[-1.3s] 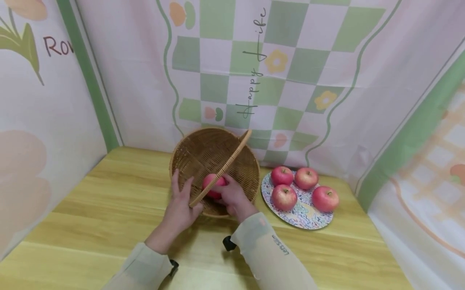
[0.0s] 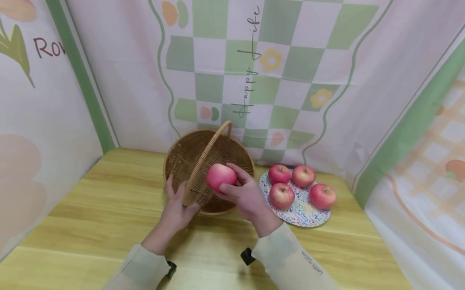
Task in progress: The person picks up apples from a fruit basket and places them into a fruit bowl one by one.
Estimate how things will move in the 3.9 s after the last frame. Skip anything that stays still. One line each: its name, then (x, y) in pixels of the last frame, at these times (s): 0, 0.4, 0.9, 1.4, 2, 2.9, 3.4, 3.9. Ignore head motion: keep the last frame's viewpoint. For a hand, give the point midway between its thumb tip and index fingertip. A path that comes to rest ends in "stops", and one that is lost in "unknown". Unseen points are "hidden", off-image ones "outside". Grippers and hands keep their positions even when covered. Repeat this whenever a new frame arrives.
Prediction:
wicker basket with handle: (209, 172) (208, 172) (208, 171) (208, 171) (209, 171) (204, 170) (189, 166) (190, 165)
red apple: (222, 178) (252, 189) (302, 197) (309, 207) stops
left hand: (202, 191) (202, 191) (201, 190) (201, 191) (202, 191) (198, 188) (177, 176) (172, 170)
right hand: (234, 174) (264, 186) (310, 198) (316, 206) (316, 208) (328, 205) (328, 202) (327, 200)

